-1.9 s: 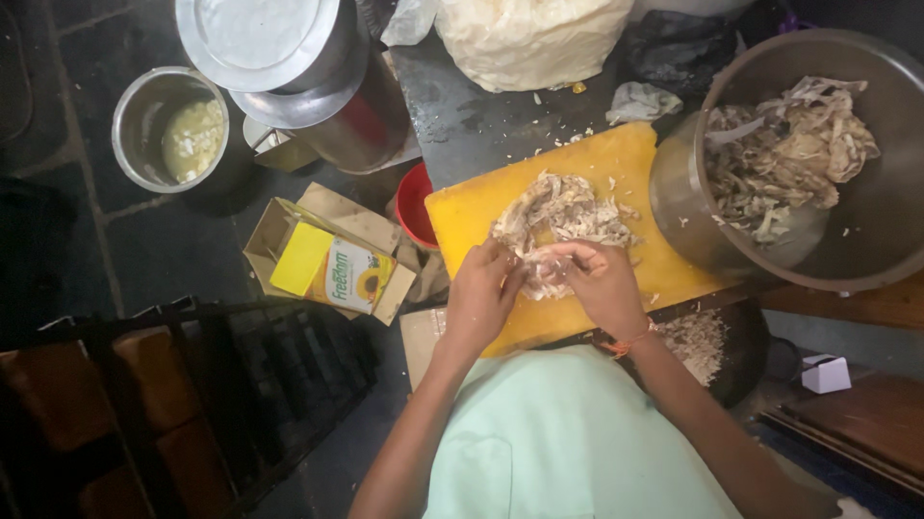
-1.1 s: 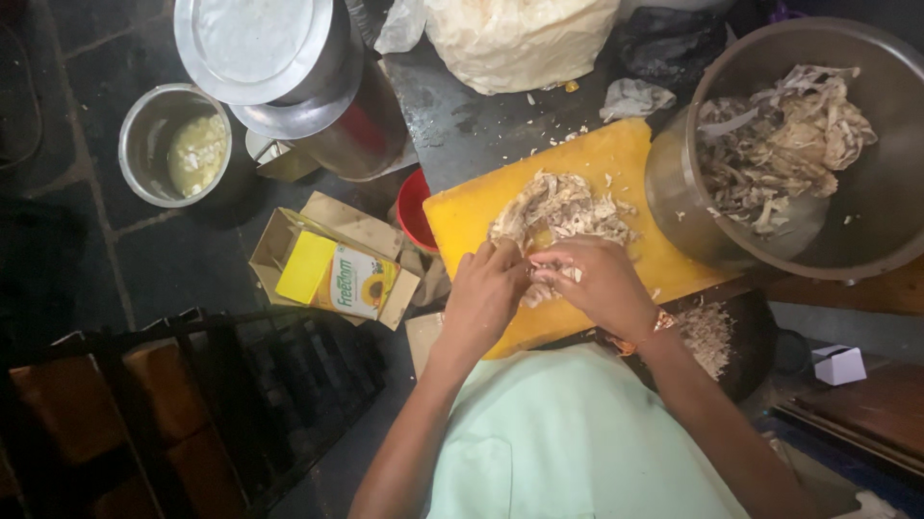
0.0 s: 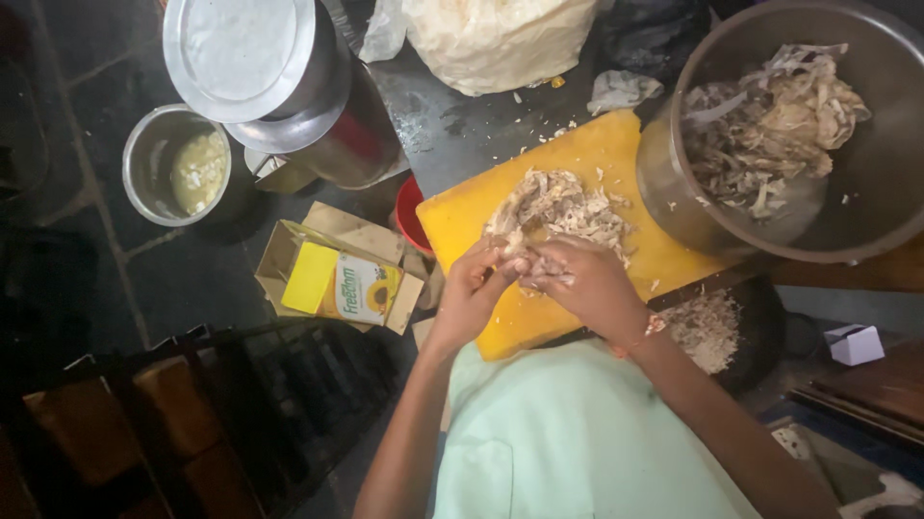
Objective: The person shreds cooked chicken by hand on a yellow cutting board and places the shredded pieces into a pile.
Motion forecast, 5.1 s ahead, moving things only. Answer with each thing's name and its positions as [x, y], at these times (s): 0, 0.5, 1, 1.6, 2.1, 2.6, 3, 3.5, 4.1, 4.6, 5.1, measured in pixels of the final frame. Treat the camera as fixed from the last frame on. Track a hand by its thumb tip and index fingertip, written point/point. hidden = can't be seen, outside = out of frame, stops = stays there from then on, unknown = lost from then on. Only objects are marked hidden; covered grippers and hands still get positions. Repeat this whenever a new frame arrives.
small cooked chicken piece: [515, 254] [480, 242] [502, 246] [493, 244] [467, 240] [453, 237] [493, 248] [475, 253] [507, 274] stops
left hand: [521, 266]/[526, 266] [486, 251]/[498, 247] [505, 251]/[513, 245] [498, 250]/[508, 241] [466, 243]/[478, 238] [454, 241]/[467, 234] [493, 250]/[503, 246] [475, 254]/[493, 252] [515, 289]/[524, 281] [520, 278]/[519, 266] [515, 290]/[518, 283]
right hand: [527, 283]/[528, 251] [570, 242]/[561, 230] [541, 279]/[547, 251] [555, 270]/[544, 262] [565, 256]/[559, 267] [581, 230]/[582, 204] [525, 262]/[533, 258] [601, 229]/[594, 218] [529, 280]/[523, 258] [538, 261]/[529, 253] [567, 242]/[557, 233]

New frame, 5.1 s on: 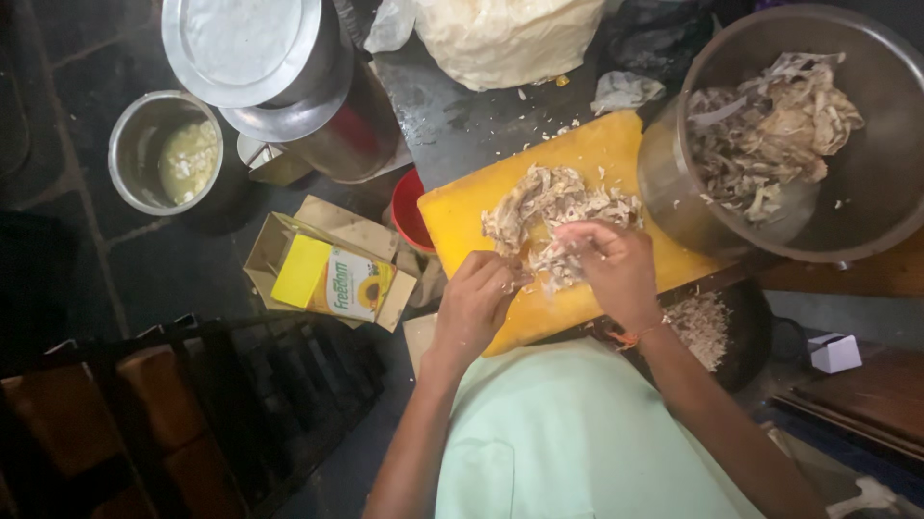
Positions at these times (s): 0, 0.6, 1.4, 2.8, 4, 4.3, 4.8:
small cooked chicken piece: [514, 274] [479, 267] [476, 270] [527, 286] hidden hidden hidden
left hand: [518, 286]/[522, 279] [494, 269]/[484, 268] [479, 276]/[476, 271] [514, 301]/[514, 294] [566, 203]/[563, 183] [477, 264]/[470, 256] [489, 240]/[482, 224]
right hand: [570, 241]/[560, 233] [591, 244]/[597, 238] [596, 233]/[592, 221] [538, 287]/[542, 284] [603, 282]/[602, 269] [599, 273]/[592, 236] [567, 275]/[565, 256]

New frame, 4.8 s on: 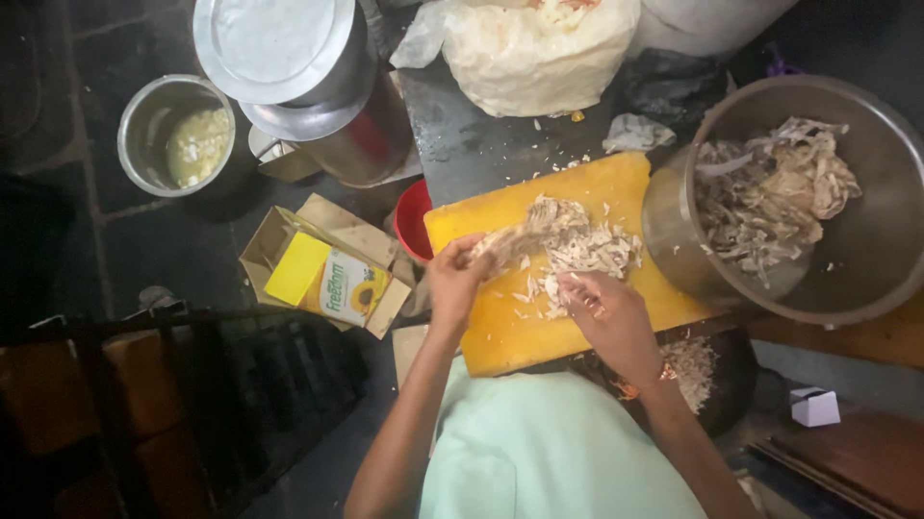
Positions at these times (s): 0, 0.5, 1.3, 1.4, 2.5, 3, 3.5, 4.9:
bone-in cooked chicken piece: [501, 245] [513, 276] [539, 280] [531, 282] [515, 281] [524, 281] [522, 293] [518, 275]
left hand: [491, 254]/[485, 237] [498, 294]/[496, 267] [512, 304]/[513, 279] [509, 302]/[510, 278] [471, 277]/[486, 257] [484, 270]/[494, 250] [497, 287]/[496, 257] [506, 292]/[501, 275]
right hand: [565, 294]/[563, 276] [536, 287]/[528, 254] [578, 268]/[563, 259] [588, 262]/[573, 252] [524, 294]/[526, 285] [554, 281]/[521, 268] [534, 319]/[526, 300] [538, 287]/[536, 276]

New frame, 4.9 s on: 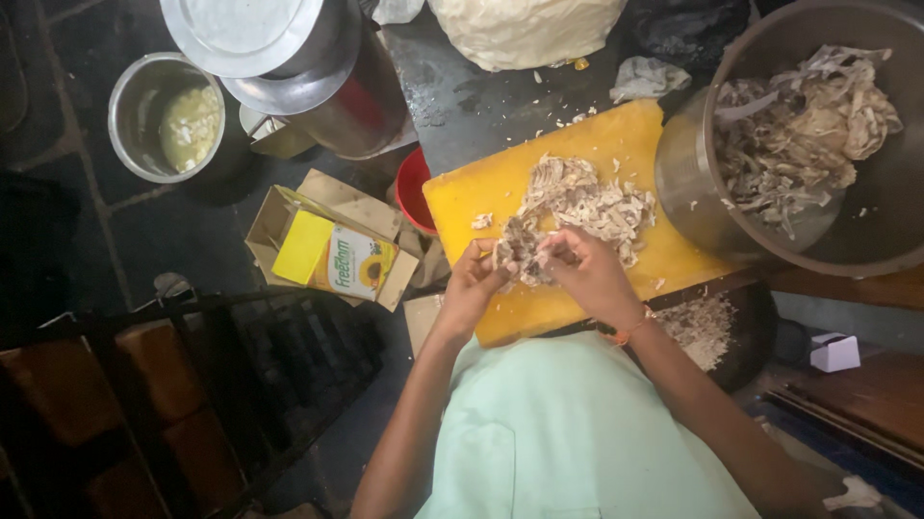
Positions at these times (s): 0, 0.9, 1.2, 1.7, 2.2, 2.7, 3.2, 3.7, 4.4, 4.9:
bone-in cooked chicken piece: [523, 252] [519, 251] [498, 261] [506, 252] [516, 241] [534, 234] [535, 244] [537, 247] [530, 239] [530, 238]
left hand: [511, 267]/[506, 249] [508, 259]/[504, 239] [500, 263]/[496, 245] [524, 267]/[526, 230] [507, 245]/[503, 221] [509, 250]/[508, 223] [519, 262]/[513, 238] [502, 238]/[515, 226] [516, 252]/[524, 223] [519, 255]/[521, 223]
right hand: [544, 261]/[542, 250] [544, 257]/[543, 246] [568, 238]/[558, 226] [542, 267]/[533, 265] [620, 212]/[610, 223] [534, 258]/[540, 213] [550, 249]/[545, 237] [570, 259]/[544, 244] [536, 257]/[541, 231] [540, 259]/[545, 235]

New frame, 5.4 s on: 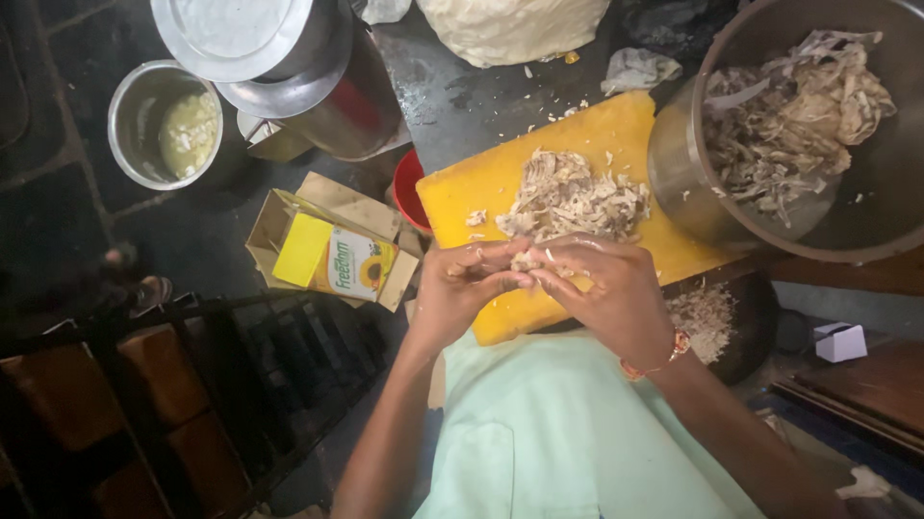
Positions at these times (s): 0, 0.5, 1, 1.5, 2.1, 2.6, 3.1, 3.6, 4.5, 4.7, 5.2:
bone-in cooked chicken piece: [525, 261] [519, 261] [527, 256] [518, 258] [523, 273] [520, 279] [515, 269] [528, 273] [507, 240] [547, 238] hidden
left hand: [521, 278]/[525, 243] [517, 277]/[517, 245] [511, 274]/[509, 244] [520, 277]/[514, 244] [517, 283]/[526, 252] [515, 291]/[520, 259] [506, 280]/[519, 254] [529, 284]/[530, 258] [470, 228]/[496, 204] [512, 217]/[542, 185] [669, 135]/[676, 106]
right hand: [538, 275]/[536, 251] [533, 275]/[529, 256] [557, 267]/[557, 254] [585, 243]/[585, 221] [534, 282]/[528, 258] [531, 283]/[536, 268] [598, 230]/[599, 223] [537, 273]/[541, 258] [602, 269]/[604, 258] [596, 290]/[599, 270] [639, 293]/[633, 270]

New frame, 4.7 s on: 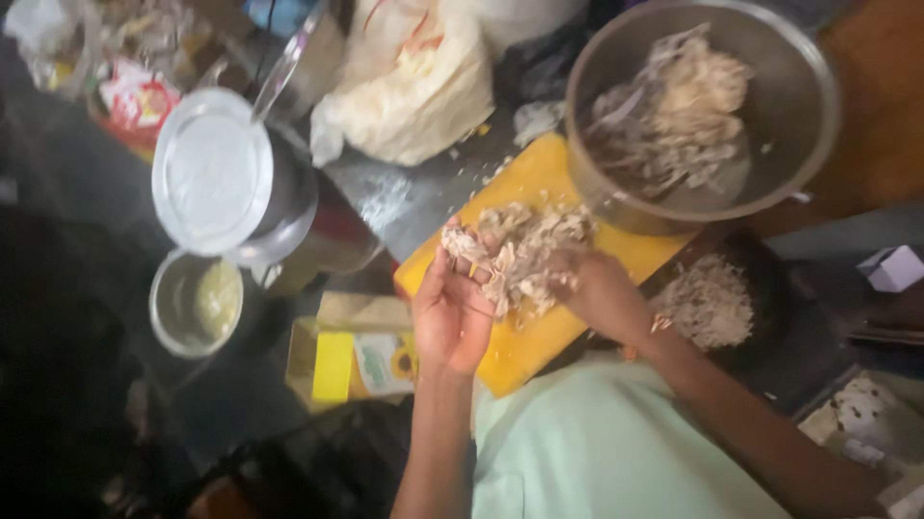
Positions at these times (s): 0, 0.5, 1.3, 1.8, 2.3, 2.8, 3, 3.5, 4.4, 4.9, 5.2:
pale strip of chicken meat: hidden hidden [464, 294] [466, 304] [469, 285] [466, 289] [467, 287] [475, 285] [519, 260] [536, 262] [531, 270]
left hand: [438, 248]/[457, 215] [527, 140]/[530, 117] [465, 318]/[456, 312] [450, 302]/[448, 284] [485, 311]/[464, 278] [474, 309]/[470, 286] [476, 305]/[474, 283] [475, 305]/[482, 285] [520, 275]/[524, 255] [541, 282]/[553, 264] [519, 298]/[527, 280]
right hand: [549, 282]/[546, 265] [578, 270]/[568, 253] [500, 300]/[477, 272] [491, 321]/[469, 285] [490, 287]/[482, 270] [488, 296]/[468, 272] [494, 288]/[469, 268] [507, 276]/[494, 263] [548, 254]/[539, 243] [556, 265]/[549, 247] [560, 256]/[552, 237]

